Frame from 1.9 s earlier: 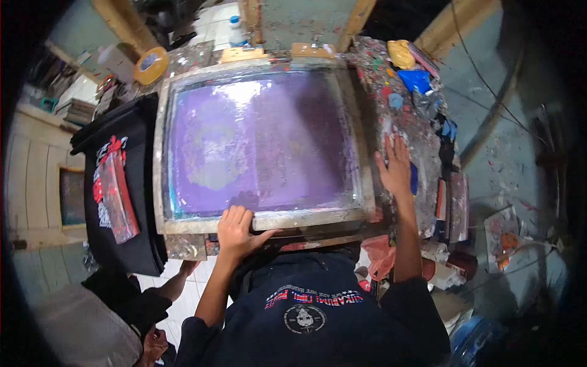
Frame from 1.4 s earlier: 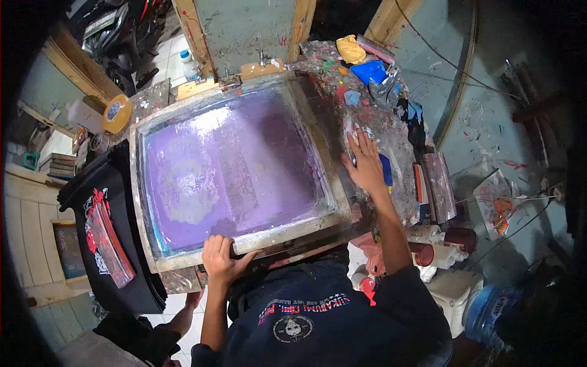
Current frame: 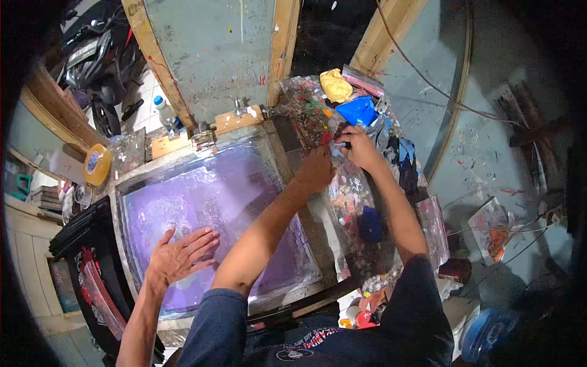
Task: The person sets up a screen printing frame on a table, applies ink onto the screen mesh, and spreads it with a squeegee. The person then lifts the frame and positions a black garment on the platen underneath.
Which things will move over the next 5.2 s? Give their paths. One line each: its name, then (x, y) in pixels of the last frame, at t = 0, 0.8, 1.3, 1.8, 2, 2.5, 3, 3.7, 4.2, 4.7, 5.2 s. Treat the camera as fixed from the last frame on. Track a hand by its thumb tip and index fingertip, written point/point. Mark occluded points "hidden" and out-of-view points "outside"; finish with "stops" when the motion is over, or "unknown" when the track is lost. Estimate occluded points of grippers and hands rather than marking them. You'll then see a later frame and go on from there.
small pale blue fabric scrap: (337, 148) (349, 146) (339, 141) (337, 142) (337, 142) (339, 142) (336, 142) (340, 142) stops
dark blue fabric scrap: (370, 225) (370, 225) (370, 225) (370, 225) (370, 225) (370, 225) (370, 225) (370, 225) (369, 232) (394, 234) (375, 236)
left hand: (336, 173)/(326, 150) (341, 178)/(329, 154) (341, 178)/(331, 154) (342, 178)/(331, 151) (341, 178)/(331, 150) (341, 177)/(333, 139) (342, 176)/(335, 141) (346, 182)/(338, 147) (356, 236)/(361, 212) (357, 243)/(364, 227) (354, 245)/(361, 237)
right hand: (342, 149)/(339, 142) (354, 149)/(354, 145) (343, 144)/(345, 140) (341, 144)/(342, 145) (341, 144)/(340, 145) (341, 144)/(341, 144) (341, 146)/(341, 144) (345, 153)/(350, 151) (372, 237)/(372, 227) (398, 239)/(399, 234) (379, 237)/(378, 232)

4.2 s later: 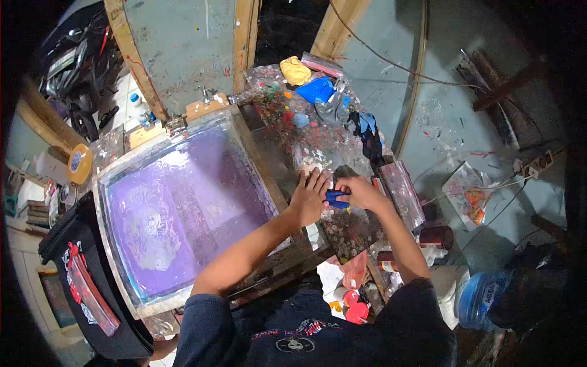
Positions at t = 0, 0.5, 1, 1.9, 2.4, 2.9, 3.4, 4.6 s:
dark blue fabric scrap: (337, 198) (362, 197) (344, 202) stops
left hand: (325, 203)/(327, 179) (326, 210)/(331, 194) (323, 212)/(329, 204) (325, 214)/(333, 206) (326, 215)/(332, 206) (326, 216)/(331, 207) (325, 215)/(330, 205) (327, 220)/(333, 207)
right hand: (340, 202)/(339, 192) (365, 201)/(366, 196) (346, 201)/(346, 197) (343, 200)/(343, 197) (344, 201)/(343, 198) (343, 200)/(343, 197) stops

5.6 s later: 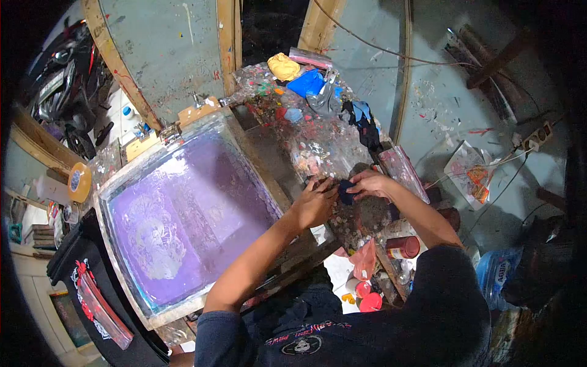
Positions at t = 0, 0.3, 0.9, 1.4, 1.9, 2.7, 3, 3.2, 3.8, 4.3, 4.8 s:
wooden screen printing frame with purple mesh: (188, 218) (188, 218) (188, 218) (188, 218) (188, 218) (188, 218) (188, 218) (193, 218) (173, 158) (124, 98) (92, 92)
clear plastic sheet: (316, 170) (317, 170) (317, 171) (317, 170) (316, 170) (316, 171) (315, 173) (315, 173) (243, 211) (221, 218) (217, 203)
left hand: (330, 213)/(334, 198) (330, 214)/(332, 202) (329, 211)/(334, 198) (329, 210)/(333, 197) (330, 212)/(333, 198) (340, 218)/(337, 198) (317, 273)/(315, 250) (232, 300)/(205, 279) (105, 264)/(67, 242) unknown
right hand: (347, 191)/(348, 187) (347, 191)/(347, 188) (347, 192)/(345, 188) (346, 191)/(347, 183) (346, 192)/(347, 187) (346, 191)/(356, 191) (353, 179)/(360, 176) (317, 200)/(315, 185) (228, 241)/(224, 212) (203, 256)/(192, 230) (159, 297)/(151, 285)

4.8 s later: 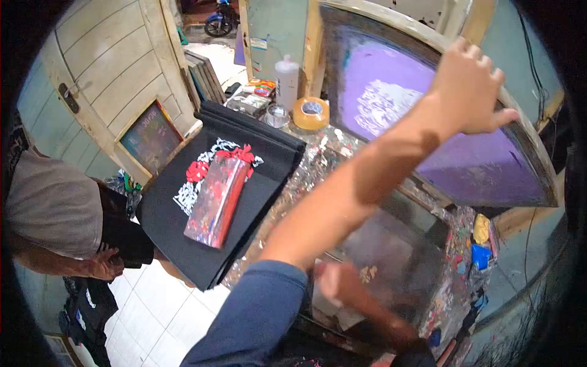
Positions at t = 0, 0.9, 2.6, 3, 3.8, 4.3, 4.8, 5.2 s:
wooden screen printing frame with purple mesh: (431, 115) (434, 99) (449, 113) (435, 98) (443, 122) (432, 105) (437, 96) (438, 128)
translucent white plastic bottle: (287, 83) (280, 64) (404, 239) (289, 78) hidden hidden hidden (289, 82)
left hand: (509, 116)/(488, 76) (506, 90)/(490, 52) (506, 74)/(480, 45) (504, 79)/(489, 46) (506, 76)/(480, 58) (461, 38)/(463, 24) (460, 40)/(456, 22) (391, 226)/(389, 207)
right hand: (311, 278)/(310, 260) (265, 68)/(290, 50) (393, 247)/(407, 211) (276, 78)/(298, 58) (306, 102)/(317, 98) (475, 311)/(476, 311) (487, 304)/(487, 305) (498, 293)/(494, 290)

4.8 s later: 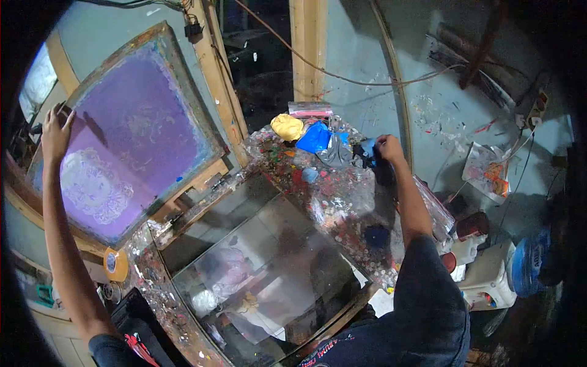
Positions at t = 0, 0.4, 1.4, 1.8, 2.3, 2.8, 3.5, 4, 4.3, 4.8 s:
wooden screen printing frame with purple mesh: (124, 142) (120, 197) stops
light blue rag with dark stains: (371, 148) (348, 167) (209, 309) (214, 326) (227, 310) (227, 310) (225, 322) (227, 321) (228, 326) (230, 333)
left hand: (68, 113)/(57, 105) (192, 285)/(178, 276) (257, 339)/(236, 329) (257, 338)/(236, 328) unknown
right hand: (376, 144)/(378, 143) (356, 146)/(350, 150) (247, 305)/(227, 295) (259, 328)/(238, 317) (253, 322)/(237, 305) (257, 322)/(242, 305) (249, 292)/(239, 292) (259, 307)/(247, 305) (257, 308)/(247, 308) (258, 313)/(247, 314)

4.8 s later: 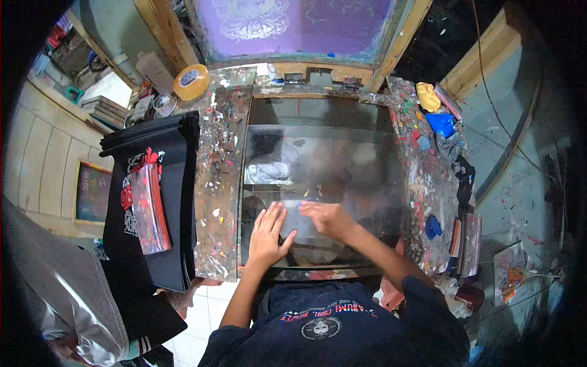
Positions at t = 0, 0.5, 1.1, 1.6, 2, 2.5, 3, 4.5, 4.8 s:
light blue rag with dark stains: (307, 206) (312, 208) (319, 212) (325, 206) (318, 219) (324, 199) (332, 208) (299, 178) (288, 180)
left hand: (293, 232)/(285, 209) (295, 233)/(285, 210) (294, 233)/(285, 211) (294, 233)/(285, 210) (294, 233)/(286, 210) (296, 234)/(285, 210) (292, 233)/(282, 209) (324, 228)/(321, 225) (333, 231)/(332, 224)
right hand: (314, 210)/(304, 205) (309, 211)/(299, 204) (317, 221)/(310, 207) (301, 230)/(303, 201) (303, 234)/(304, 204) (307, 218)/(317, 187) (312, 220)/(319, 190) (301, 163)/(289, 158) (289, 161)/(286, 158)

